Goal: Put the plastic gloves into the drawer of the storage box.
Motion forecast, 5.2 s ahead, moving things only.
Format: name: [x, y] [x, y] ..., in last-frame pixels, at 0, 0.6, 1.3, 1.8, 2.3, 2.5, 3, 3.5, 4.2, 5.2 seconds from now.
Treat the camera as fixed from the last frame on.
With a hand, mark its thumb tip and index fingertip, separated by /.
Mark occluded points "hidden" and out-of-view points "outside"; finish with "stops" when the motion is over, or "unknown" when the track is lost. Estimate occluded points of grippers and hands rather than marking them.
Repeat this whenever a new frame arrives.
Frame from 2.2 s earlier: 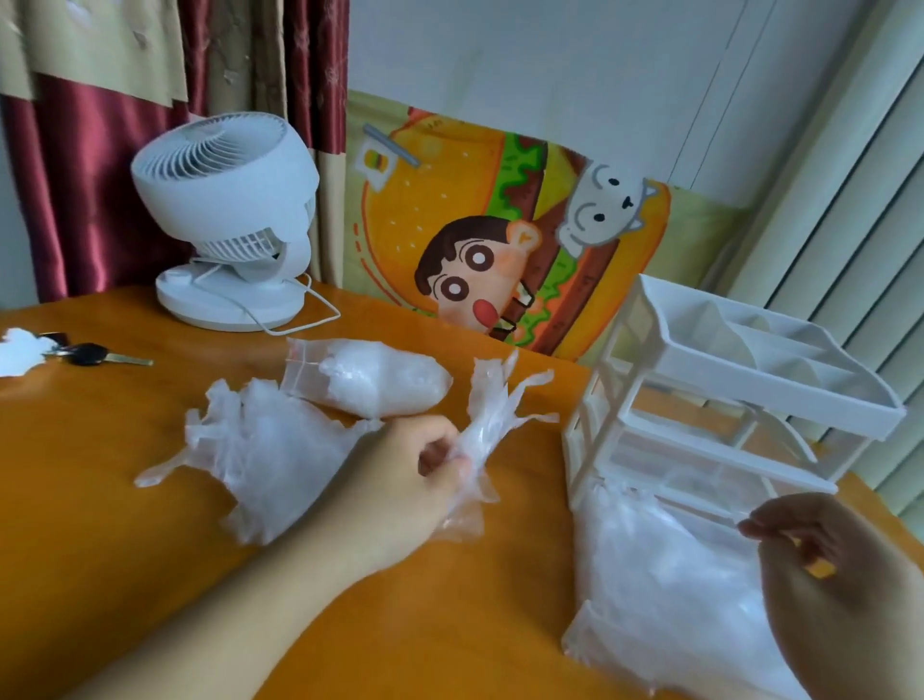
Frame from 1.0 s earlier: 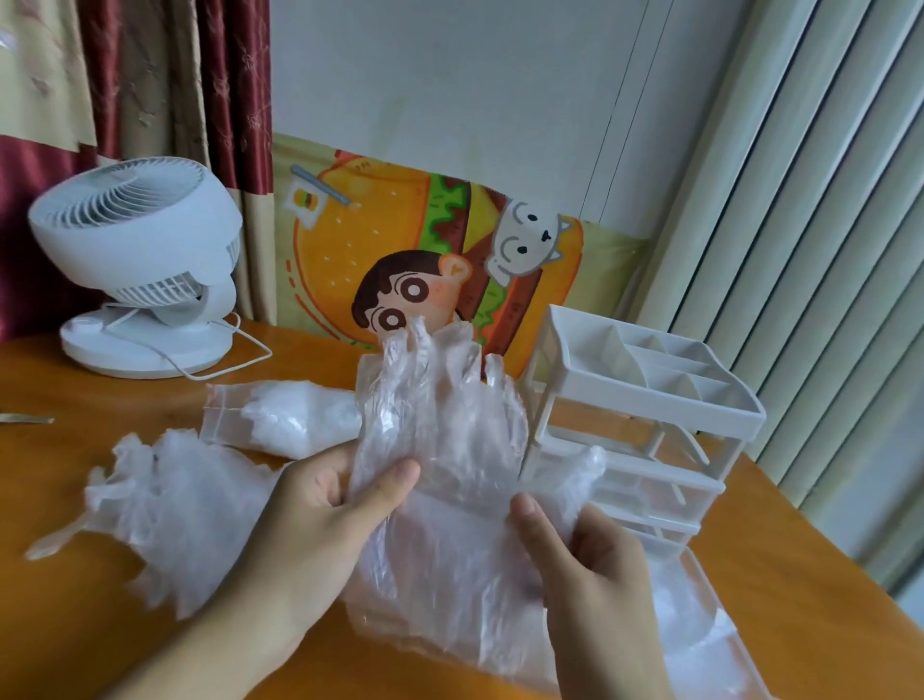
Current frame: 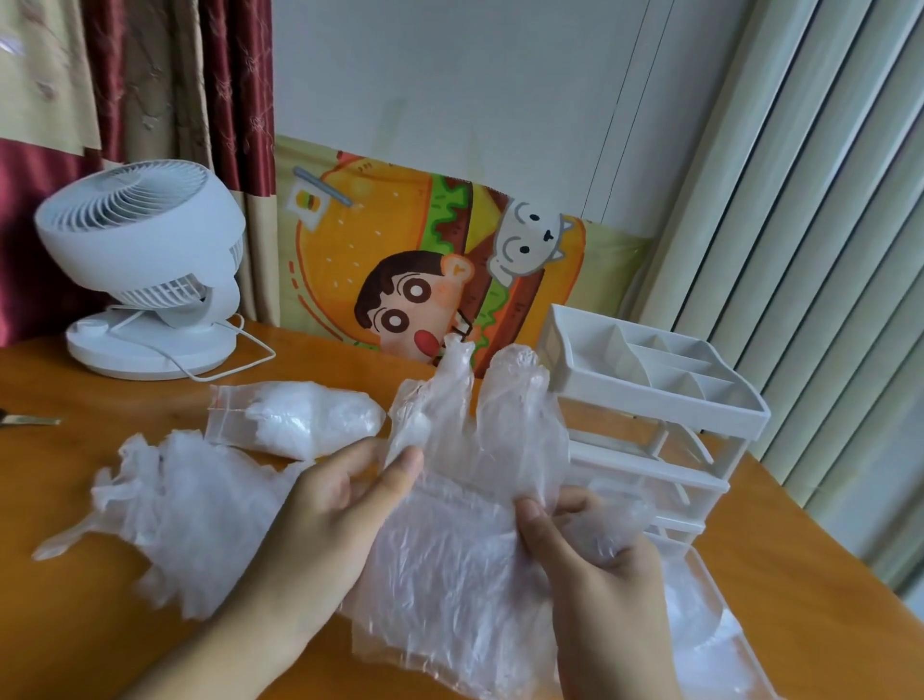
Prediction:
bunch of clear plastic gloves: [462, 522] [449, 526] [469, 543] [471, 553] [473, 543] [473, 545] [471, 543] [467, 542] [474, 541] [463, 524]
left hand: [421, 445]/[435, 451] [463, 507]/[447, 492] [455, 535]/[451, 514] [465, 540]/[460, 513] [473, 541]/[475, 516] [469, 544]/[471, 520] [462, 542]/[464, 515] [450, 535]/[455, 514] [458, 533]/[457, 518] [417, 474]/[428, 484]
right hand: [519, 506]/[521, 526] [501, 523]/[500, 539] [496, 541]/[525, 548] [513, 526]/[526, 541] [550, 505]/[574, 525] [582, 487]/[603, 512] [517, 547]/[516, 568] [568, 508]/[591, 500] [532, 518]/[585, 530] [507, 527]/[503, 513]

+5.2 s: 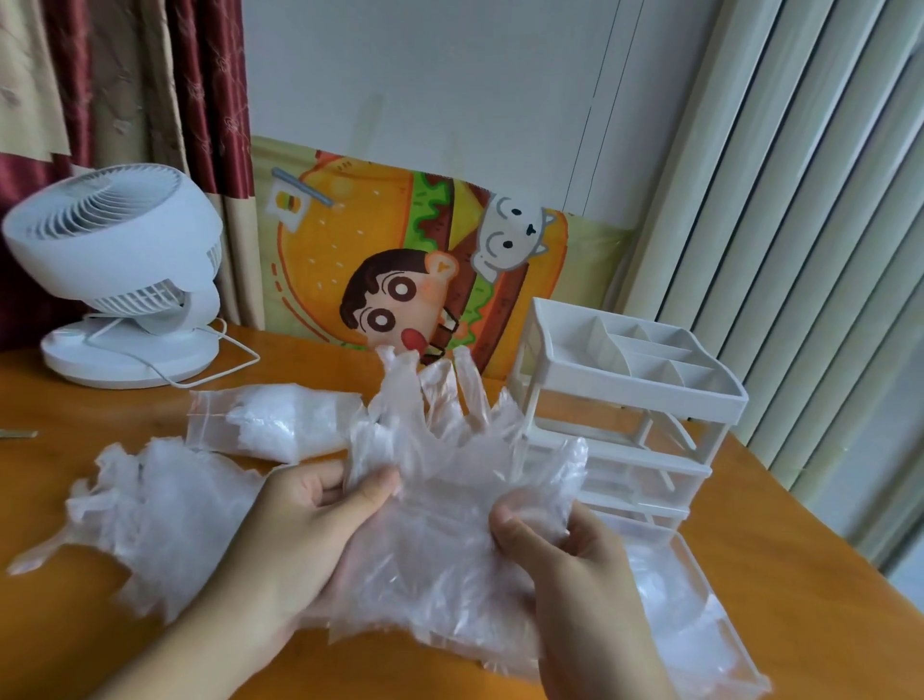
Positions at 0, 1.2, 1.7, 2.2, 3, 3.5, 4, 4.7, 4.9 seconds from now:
bunch of clear plastic gloves: [445, 520] hidden hidden [587, 478] [650, 583] [627, 566] [614, 572] stops

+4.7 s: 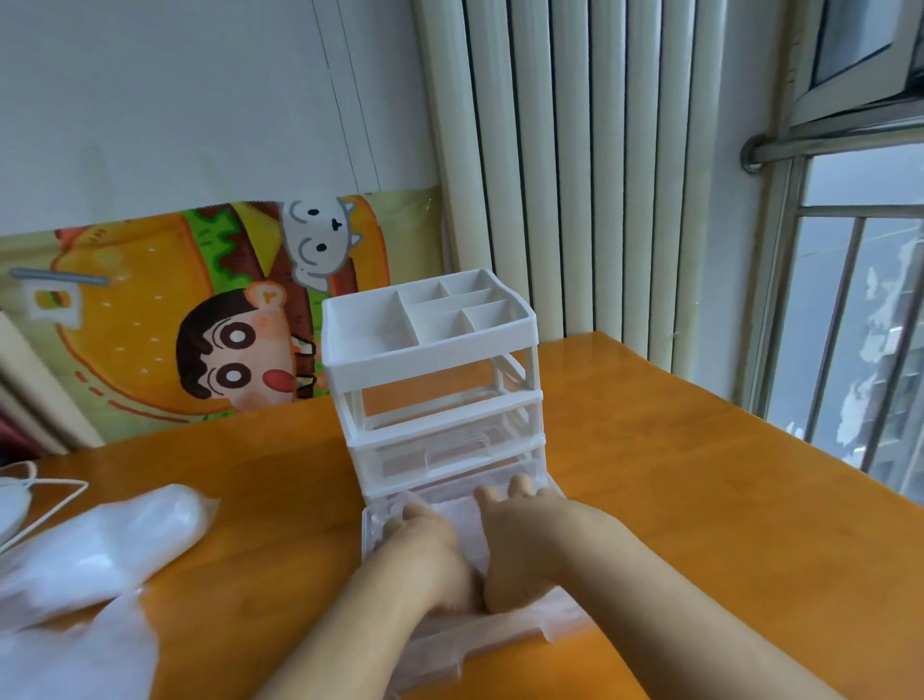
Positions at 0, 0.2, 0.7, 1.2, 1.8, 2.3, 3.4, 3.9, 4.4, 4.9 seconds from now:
bunch of clear plastic gloves: [465, 541] [463, 540] [467, 546] [464, 575] [317, 626] stops
bunch of clear plastic gloves: [84, 657] [84, 657] [84, 657] [84, 657] [84, 657] [225, 647] [315, 588] [299, 572] [283, 556] [343, 562]
left hand: [464, 576]/[423, 525] [467, 579]/[411, 508] [466, 588]/[434, 555] [411, 551]/[430, 548] [149, 576]/[145, 544] [93, 614]/[89, 669] [172, 604]/[201, 607] unknown
right hand: [500, 599]/[475, 492] [494, 603]/[461, 494] [487, 595]/[455, 492] [529, 504]/[489, 474] [489, 466]/[468, 462] [387, 517]/[362, 515] [177, 640]/[208, 644] unknown

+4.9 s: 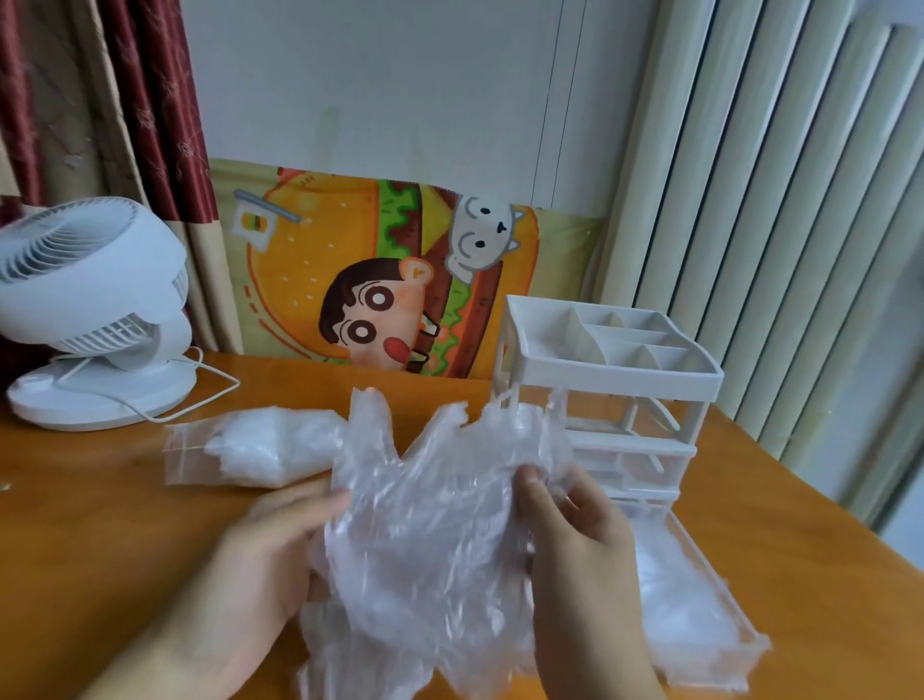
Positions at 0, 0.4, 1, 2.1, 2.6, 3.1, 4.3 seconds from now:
bunch of clear plastic gloves: [433, 534] [427, 523] [428, 546] [429, 525] [407, 504] [400, 516] [419, 503]
left hand: [376, 505]/[395, 499] [407, 501]/[391, 479] [354, 473]/[375, 457] [400, 555]/[399, 487] [371, 511]/[373, 492] [293, 474]/[326, 471] [368, 507]/[369, 469]
right hand: [519, 456]/[510, 496] [496, 479]/[495, 506] [457, 514]/[459, 487] [526, 468]/[502, 482] [413, 542]/[430, 499] [425, 558]/[421, 535] [494, 475]/[491, 526]

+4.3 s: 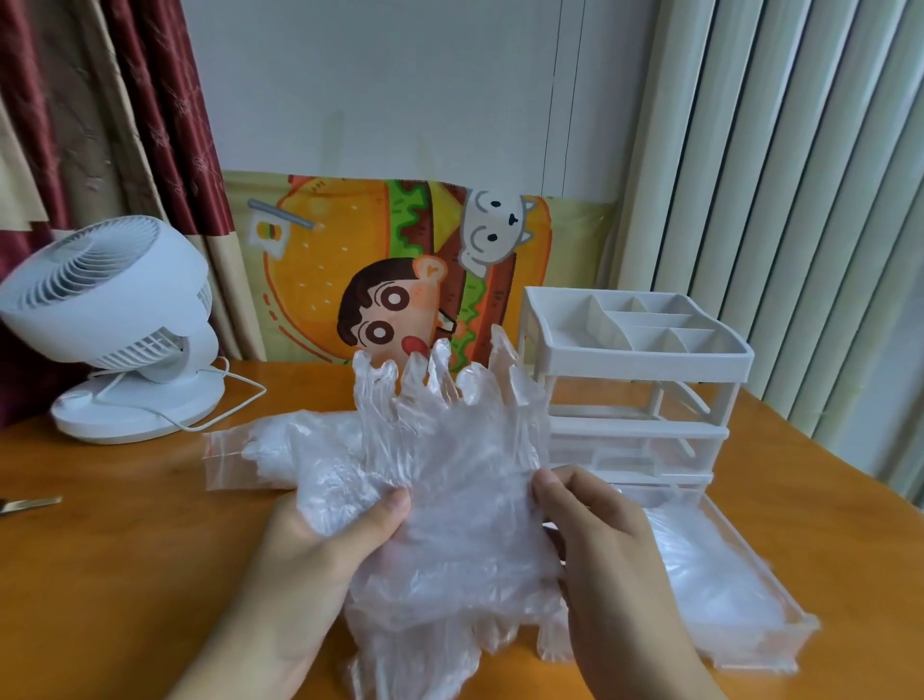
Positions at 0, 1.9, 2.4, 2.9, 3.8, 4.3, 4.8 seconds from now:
bunch of clear plastic gloves: [450, 498] [418, 531] [408, 538] [397, 548] [420, 495] [454, 480] [657, 393]
left hand: [408, 503]/[406, 466] [377, 478]/[378, 475] [347, 465]/[355, 454] [325, 440]/[316, 419] [374, 489]/[380, 480] unknown
right hand: [529, 466]/[529, 517] [471, 538]/[470, 546] [470, 545]/[467, 550] [464, 548]/[456, 553] [493, 474]/[469, 511] [507, 502]/[500, 500] [716, 418]/[703, 407]

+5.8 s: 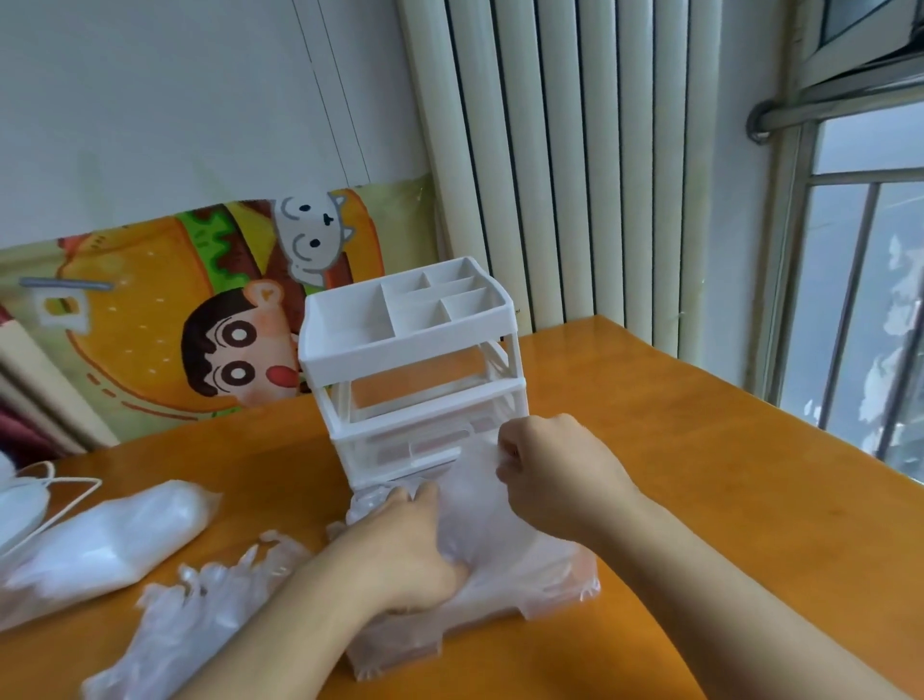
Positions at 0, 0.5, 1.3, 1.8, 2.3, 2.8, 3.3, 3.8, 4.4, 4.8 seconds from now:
bunch of clear plastic gloves: [476, 520] [437, 534] [431, 543] [426, 539] [441, 537] [428, 550] [315, 603] stops
single clear plastic glove: [286, 560] [286, 560] [286, 560] [286, 560] [286, 560] [286, 560] [286, 560] [284, 608] [218, 579] [231, 555]
left hand: [473, 560]/[443, 481] [464, 551]/[437, 529] [464, 554]/[449, 505] [447, 525]/[439, 481] [436, 567]/[417, 506] [428, 562]/[403, 487] [294, 494]/[336, 473] [252, 656]/[251, 614] [99, 578]/[128, 567] [110, 567]/[133, 602]
right hand: [522, 463]/[520, 476] [473, 486]/[457, 501] [486, 575]/[459, 484] [474, 557]/[474, 540] [505, 574]/[464, 476] [522, 555]/[480, 495] [521, 477]/[464, 473] [469, 466]/[412, 479] [219, 575]/[209, 591] [282, 501]/[291, 550]

